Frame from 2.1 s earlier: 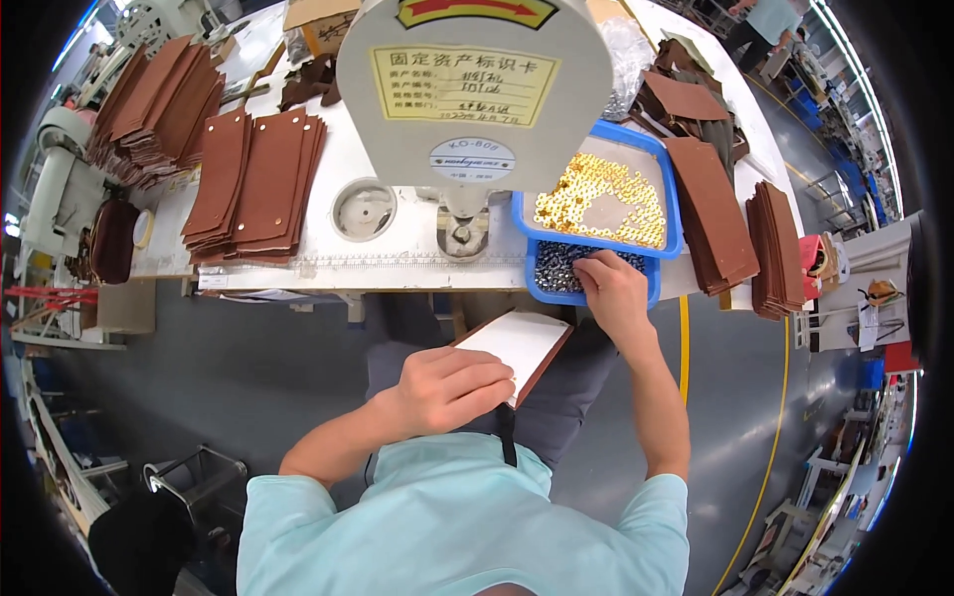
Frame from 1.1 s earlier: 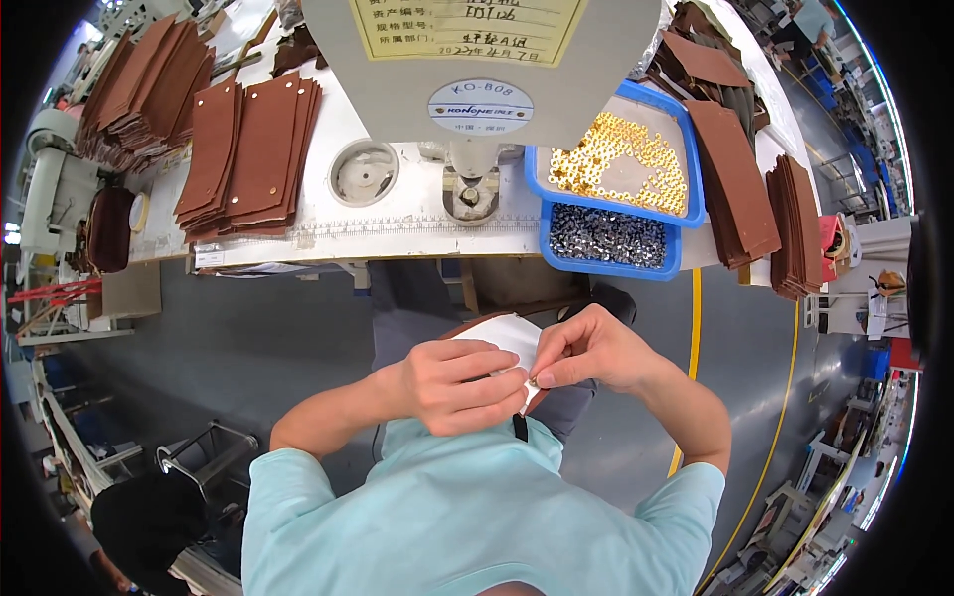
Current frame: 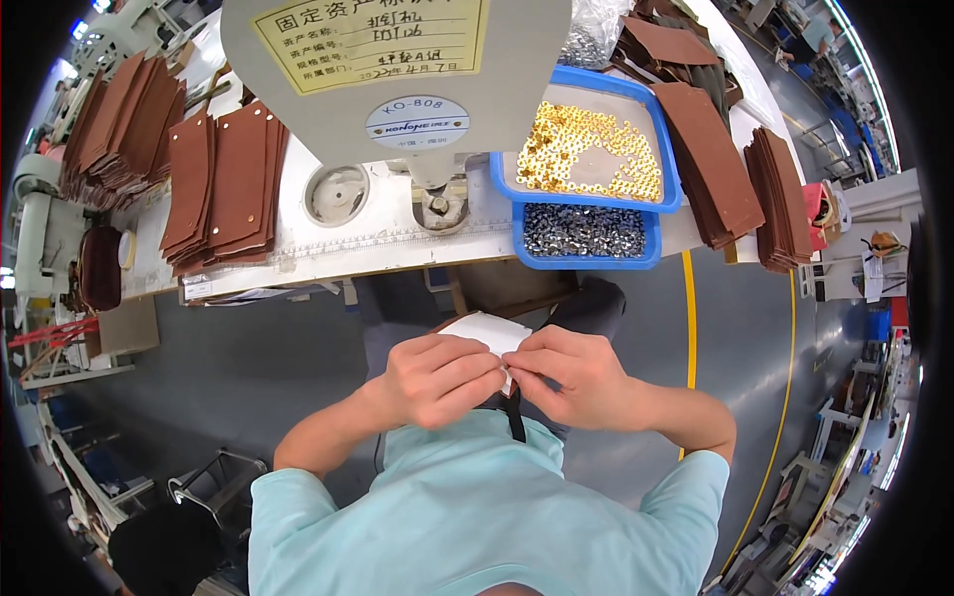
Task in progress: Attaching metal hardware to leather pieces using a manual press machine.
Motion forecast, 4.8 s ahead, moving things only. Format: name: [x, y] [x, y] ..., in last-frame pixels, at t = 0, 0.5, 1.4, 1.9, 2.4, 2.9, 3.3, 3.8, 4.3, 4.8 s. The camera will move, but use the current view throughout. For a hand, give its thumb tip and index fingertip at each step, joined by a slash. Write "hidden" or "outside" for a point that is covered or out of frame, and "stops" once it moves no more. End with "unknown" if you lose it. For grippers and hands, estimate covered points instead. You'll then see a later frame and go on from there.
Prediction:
brown leather piece with white backing: [486, 337] [512, 381] [501, 340] [492, 326] [502, 322] [503, 341] [515, 332] [509, 341] [504, 353] [497, 351]
left hand: [490, 377]/[496, 372] [502, 388]/[508, 376] [485, 347]/[478, 320] [452, 294]/[463, 297] [468, 299]/[476, 292] [491, 315]/[503, 299] [492, 341]/[505, 316] [480, 357]/[491, 357] [497, 364]/[504, 361] [494, 366]/[500, 357]
right hand: [519, 376]/[510, 360] [515, 398]/[513, 373] [588, 233]/[585, 216] [623, 166]/[623, 162] [603, 224]/[601, 214] [513, 332]/[513, 314] [567, 264]/[567, 251] [580, 234]/[579, 225] [524, 346]/[513, 338] [521, 353]/[510, 343]

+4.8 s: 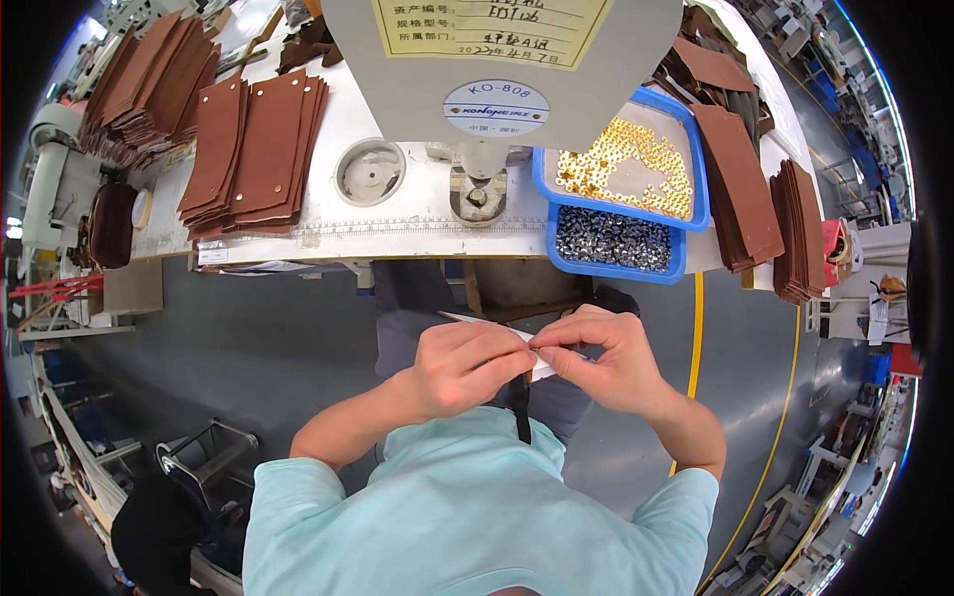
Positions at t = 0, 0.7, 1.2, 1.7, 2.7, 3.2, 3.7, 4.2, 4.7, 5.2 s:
brown leather piece with white backing: [525, 349] [539, 361] [536, 358] [530, 349] [261, 129] [280, 136] [280, 136] [274, 121] [280, 123] [259, 143]
left hand: [517, 364]/[526, 355] [519, 361]/[533, 348] [537, 372]/[545, 338] [535, 370]/[539, 329] [241, 301]/[247, 278] [460, 333]/[460, 323] [399, 282]/[399, 275] [246, 181]/[258, 156] [238, 169]/[240, 151] [239, 196]/[243, 179]
right hand: [546, 354]/[536, 342] [533, 367]/[541, 351] [548, 360]/[553, 357] [541, 370]/[543, 313] [287, 178]/[291, 147] [491, 553]/[486, 535] outside outside [495, 494]/[478, 488] [728, 208]/[757, 188]

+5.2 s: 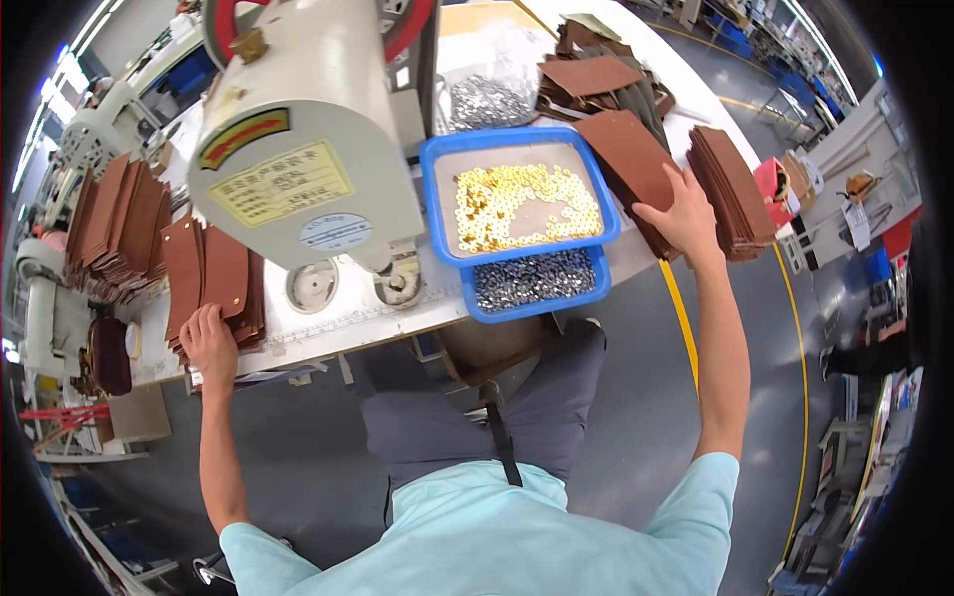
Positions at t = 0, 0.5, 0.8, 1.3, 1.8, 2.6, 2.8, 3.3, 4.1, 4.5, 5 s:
brown leather piece with white backing: [225, 268] [183, 215] [206, 271] [204, 275] [228, 277] stops
brown leather piece with white backing: [634, 161] [634, 161] [634, 161] [654, 132] [476, 330] [454, 384] [461, 382] [464, 397] [485, 398] [498, 401] [491, 416]
left hand: [219, 317]/[219, 301] [152, 264]/[148, 257] [215, 320]/[213, 308] [232, 343]/[233, 318] [500, 361]/[502, 331] [423, 343]/[440, 332] [431, 345]/[451, 341] [464, 359]/[468, 333] [484, 382]/[483, 365] [491, 397]/[472, 381] [488, 429]/[488, 420]
right hand: [650, 203]/[673, 171] [663, 201]/[673, 178] [664, 201]/[674, 179] [704, 171]/[705, 163] [522, 418]/[522, 405] [570, 218]/[568, 216] [571, 215]/[572, 210] [485, 345]/[480, 338] [530, 288]/[519, 278] [532, 279]/[529, 272] [511, 416]/[501, 410]

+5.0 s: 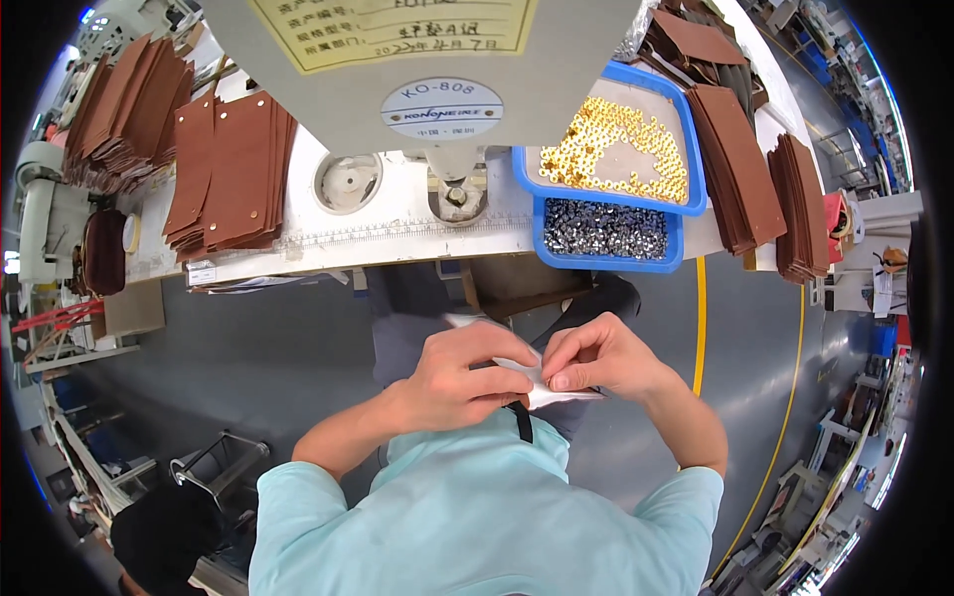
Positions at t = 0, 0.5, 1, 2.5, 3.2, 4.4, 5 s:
brown leather piece with white backing: [534, 378] [530, 380] [512, 362] [516, 373] [502, 319] [502, 329] [522, 330]
left hand: [522, 389]/[528, 381] [517, 388]/[525, 392] [509, 377]/[509, 372] [524, 391]/[533, 353] [481, 317]/[483, 297] [505, 342]/[509, 322] [494, 362]/[497, 362]
right hand: [551, 380]/[542, 371] [541, 398]/[534, 388] [527, 382]/[523, 379] [529, 384]/[543, 371] [630, 173]/[632, 170] [522, 325]/[524, 313] [605, 154]/[597, 147]

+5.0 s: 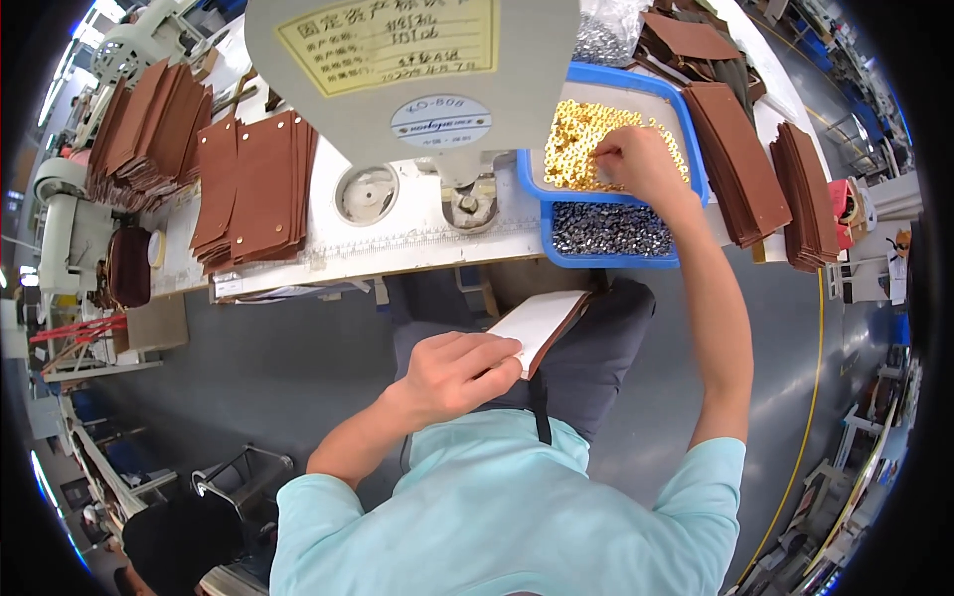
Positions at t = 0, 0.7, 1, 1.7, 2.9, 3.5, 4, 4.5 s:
brown leather piece with white backing: [534, 328] [542, 341] [535, 324] [530, 337] [531, 367] [519, 353] [521, 345] [520, 342]
left hand: [508, 360]/[510, 359] [510, 368]/[517, 361] [506, 358]/[509, 348] [516, 363]/[522, 359] [514, 373]/[522, 362] [529, 372]/[525, 343] [446, 345]/[445, 331] [503, 324]/[511, 316]
right hand: [607, 158]/[599, 152] [622, 162]/[618, 154] [628, 213]/[624, 202] [566, 335]/[558, 324] [530, 383]/[532, 361] [520, 361]/[530, 347] [593, 351]/[596, 331] [622, 162]/[627, 155]

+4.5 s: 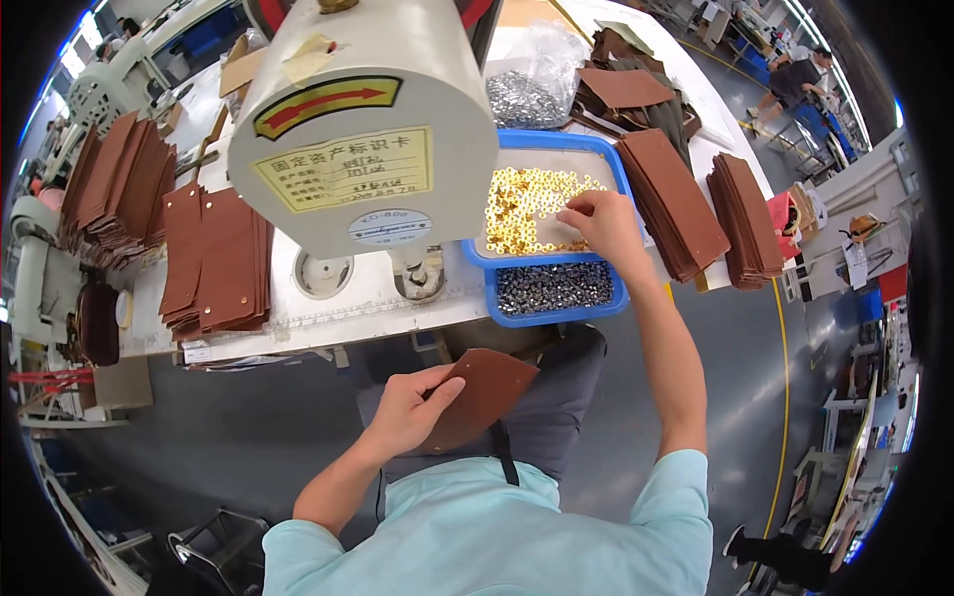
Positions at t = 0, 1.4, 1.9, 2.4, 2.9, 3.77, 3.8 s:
brown leather piece with white backing: [477, 396] [507, 410] [481, 393] [501, 414] [499, 413] [495, 405] [495, 402]
left hand: [460, 381]/[467, 373] [496, 401]/[499, 385] [494, 418]/[502, 412] [501, 423]/[500, 415] [500, 419]/[499, 409] [505, 428]/[508, 387] [501, 423]/[505, 381]
right hand: [563, 219]/[568, 211] [534, 343]/[529, 328] [558, 286]/[558, 277] [520, 406]/[504, 397] [519, 416]/[505, 399] [498, 415]/[486, 384] [499, 411]/[487, 379]

